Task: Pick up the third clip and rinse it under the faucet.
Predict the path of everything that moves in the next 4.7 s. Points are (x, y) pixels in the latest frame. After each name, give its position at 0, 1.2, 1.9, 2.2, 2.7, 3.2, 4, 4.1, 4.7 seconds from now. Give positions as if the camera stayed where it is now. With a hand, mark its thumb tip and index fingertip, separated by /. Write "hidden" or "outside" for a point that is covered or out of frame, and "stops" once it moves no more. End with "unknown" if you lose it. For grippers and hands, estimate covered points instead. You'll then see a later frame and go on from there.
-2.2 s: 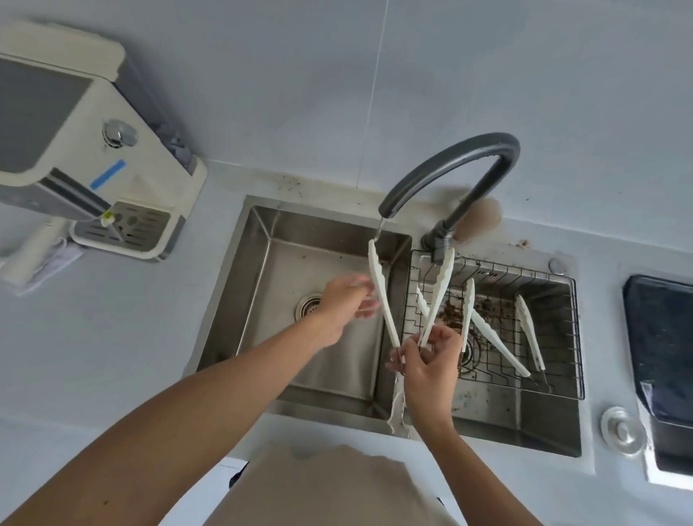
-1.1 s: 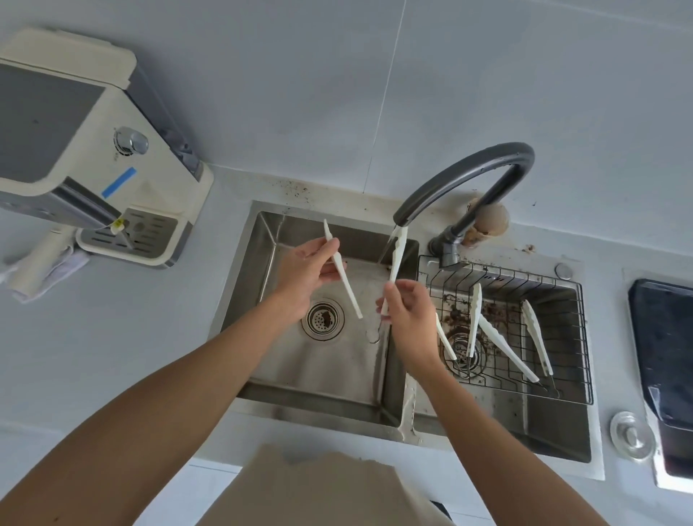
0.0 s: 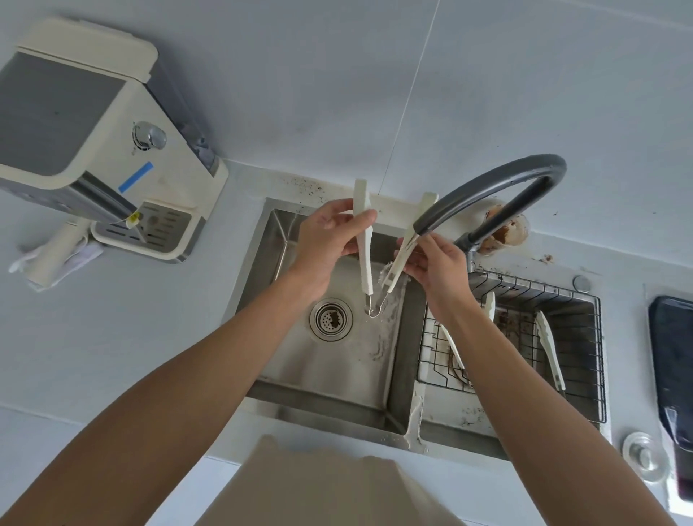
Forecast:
white plastic tongs: (386, 247) (431, 283) (492, 360) (488, 340) (487, 333) (483, 327) stops
white plastic tongs: (539, 352) (539, 352) (539, 352) (539, 352) (533, 348) (558, 350) (466, 331) (448, 323) (414, 294)
left hand: (373, 218)/(366, 207) (410, 237)/(415, 240) (479, 325)/(467, 329) (490, 335)/(466, 321) (497, 339)/(473, 325) (508, 346)/(508, 346) (446, 316)/(446, 315) (421, 309)/(424, 304) (397, 280)/(400, 273)
right hand: (419, 236)/(405, 240) (450, 272)/(459, 273) (512, 369)/(508, 356) (508, 339)/(511, 326) (535, 357)/(553, 352) (581, 374)/(585, 377) (485, 357)/(489, 362) (462, 347)/(466, 357) (424, 311)/(410, 339)

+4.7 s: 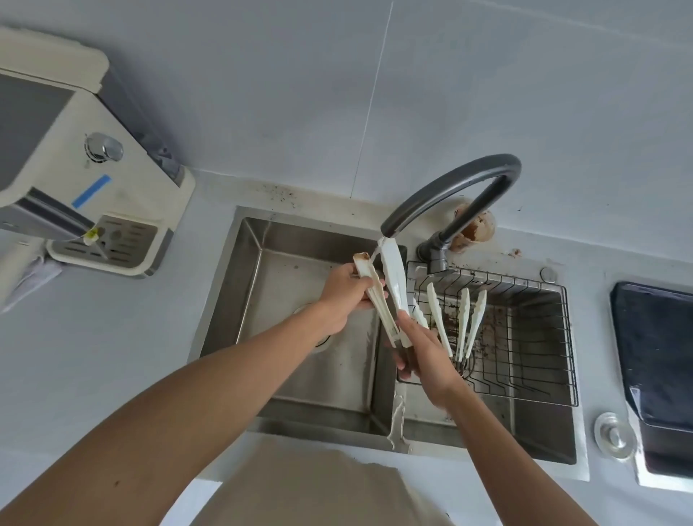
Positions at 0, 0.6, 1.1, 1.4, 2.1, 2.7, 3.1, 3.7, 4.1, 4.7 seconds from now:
white plastic tongs: (389, 295) (400, 295) (402, 295) (398, 296) (405, 294) (402, 292) (388, 294) (388, 293) (394, 302) (383, 312)
left hand: (371, 282)/(375, 275) (369, 272)/(373, 270) (370, 259)/(377, 271) (369, 256)/(376, 273) (379, 266)/(383, 269) (380, 261)/(380, 259) (360, 240)/(374, 252) (369, 245)/(379, 257) (376, 258)/(384, 253) (372, 283)/(374, 268)
right hand: (399, 311)/(387, 340) (417, 313)/(407, 334) (420, 310)/(412, 335) (414, 312)/(407, 334) (422, 306)/(407, 331) (420, 297)/(389, 324) (403, 309)/(396, 334) (403, 318)/(400, 342) (421, 309)/(402, 336) (405, 320)/(391, 356)

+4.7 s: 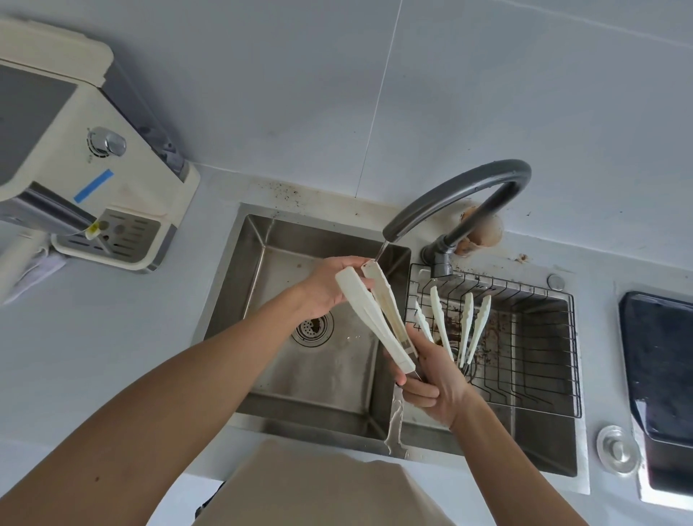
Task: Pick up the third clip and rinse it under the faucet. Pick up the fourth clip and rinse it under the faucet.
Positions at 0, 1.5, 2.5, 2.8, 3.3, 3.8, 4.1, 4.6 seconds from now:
white plastic tongs: (383, 316) (412, 300) (395, 288) (393, 294) (390, 298) (401, 291) (411, 288) (408, 301)
left hand: (373, 286)/(376, 271) (377, 263)/(384, 267) (382, 273)/(377, 262) (380, 256)/(384, 262) (356, 251)/(374, 268) (369, 247)/(380, 254) (375, 258)/(371, 251) (383, 244)/(391, 244)
right hand: (406, 325)/(390, 361) (433, 316)/(404, 335) (410, 296)/(384, 314) (403, 308)/(381, 324) (398, 328)/(403, 327) (407, 319)/(425, 309) (404, 318)/(436, 299) (402, 332)/(432, 313)

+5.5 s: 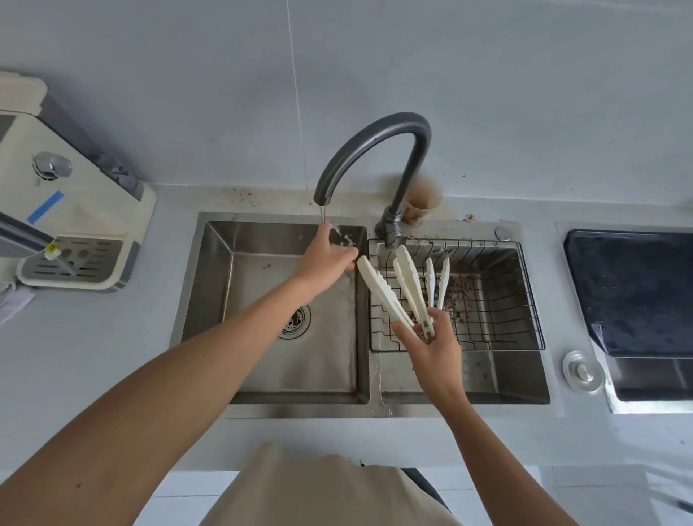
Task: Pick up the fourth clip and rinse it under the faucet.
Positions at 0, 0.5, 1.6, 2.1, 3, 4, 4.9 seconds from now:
white plastic tongs: (433, 287) (433, 287) (433, 287) (433, 287) (427, 287) (431, 287) (362, 279)
white plastic tongs: (401, 293) (438, 297) (455, 291) (453, 293) (444, 295) (438, 289) (371, 279)
white plastic tongs: (422, 289) (422, 289) (422, 289) (422, 289) (416, 290) (424, 287) (351, 282)
left hand: (357, 251)/(328, 218) (436, 304)/(429, 304) (446, 304)/(430, 290) (441, 305)/(434, 295) (421, 301)/(391, 298) (435, 310)/(423, 314) (355, 298)/(357, 298)
right hand: (396, 323)/(417, 313) (440, 315)/(455, 313) (463, 315)/(463, 314) (462, 318)/(461, 317) (443, 311)/(450, 311) (440, 308)/(445, 311) (377, 313)/(377, 298)

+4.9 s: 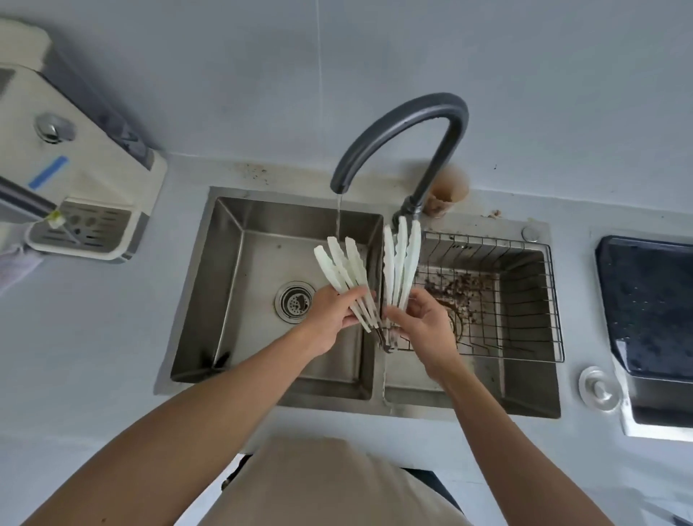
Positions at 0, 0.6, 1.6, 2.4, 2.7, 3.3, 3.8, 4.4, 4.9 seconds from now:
white plastic tongs: (375, 273) (352, 266) (326, 266) (319, 265) (314, 263) (315, 267) (313, 266) (324, 260) (345, 267)
white plastic tongs: (384, 273) (363, 268) (338, 268) (327, 265) (323, 262) (324, 266) (324, 265) (333, 258) (352, 265)
white plastic tongs: (363, 277) (342, 268) (314, 268) (311, 267) (306, 265) (306, 270) (304, 269) (316, 262) (339, 270)
left hand: (365, 292)/(367, 291) (349, 271)/(350, 275) (321, 273)/(320, 271) (320, 268)/(317, 263) (317, 266)/(312, 262) (315, 274)/(311, 270) (315, 272)/(311, 269) (316, 258)/(318, 259) (332, 257)/(339, 261)
right hand: (388, 311)/(389, 295) (349, 296)/(356, 290) (326, 293)/(333, 300) (320, 290)/(316, 289) (316, 286)/(312, 288) (316, 290)/(314, 289) (316, 278)/(314, 291) (340, 272)/(335, 278) (358, 288)/(364, 295)

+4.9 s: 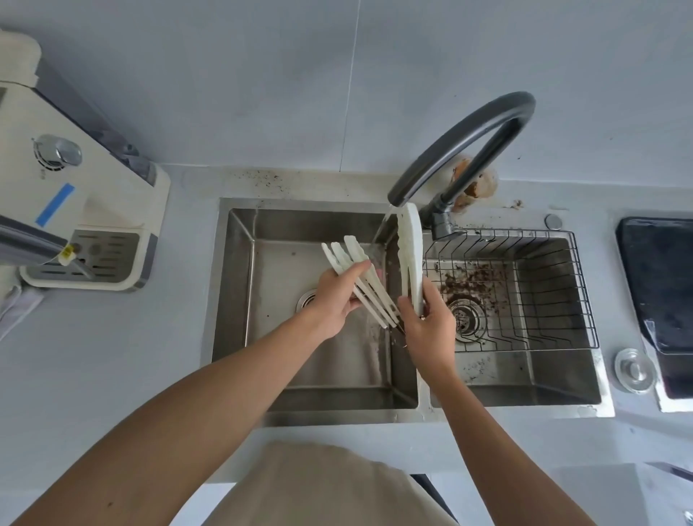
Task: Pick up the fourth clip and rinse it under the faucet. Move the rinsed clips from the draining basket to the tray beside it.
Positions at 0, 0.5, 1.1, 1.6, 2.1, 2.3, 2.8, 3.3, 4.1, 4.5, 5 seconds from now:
white plastic tongs: (386, 277) (465, 311) (485, 305) (496, 310) (497, 313) (497, 313) (497, 313) (497, 313) (497, 313) (504, 311) (529, 308)
white plastic tongs: (392, 273) (472, 312) (493, 307) (504, 311) (508, 316) (508, 316) (508, 316) (508, 316) (508, 316) (512, 313) (546, 310)
white plastic tongs: (378, 280) (457, 310) (477, 304) (489, 309) (488, 309) (488, 309) (488, 309) (488, 309) (488, 309) (495, 305) (507, 302)
left hand: (370, 266)/(375, 270) (458, 301)/(453, 299) (470, 302)/(465, 298) (507, 279)/(487, 262) (576, 181)/(574, 143) (557, 107)/(566, 55) (497, 114)/(500, 120) (504, 136)/(512, 98) (520, 333)/(511, 338) (517, 344)/(513, 349) (550, 333)/(542, 327)
right hand: (403, 297)/(410, 305) (486, 335)/(488, 340) (508, 322)/(510, 323) (514, 306)/(521, 298) (481, 254)/(483, 241) (472, 244)/(473, 219) (475, 217)/(470, 220) (475, 240)/(475, 235) (544, 333)/(566, 354) (525, 345)/(529, 358) (569, 343)/(582, 357)

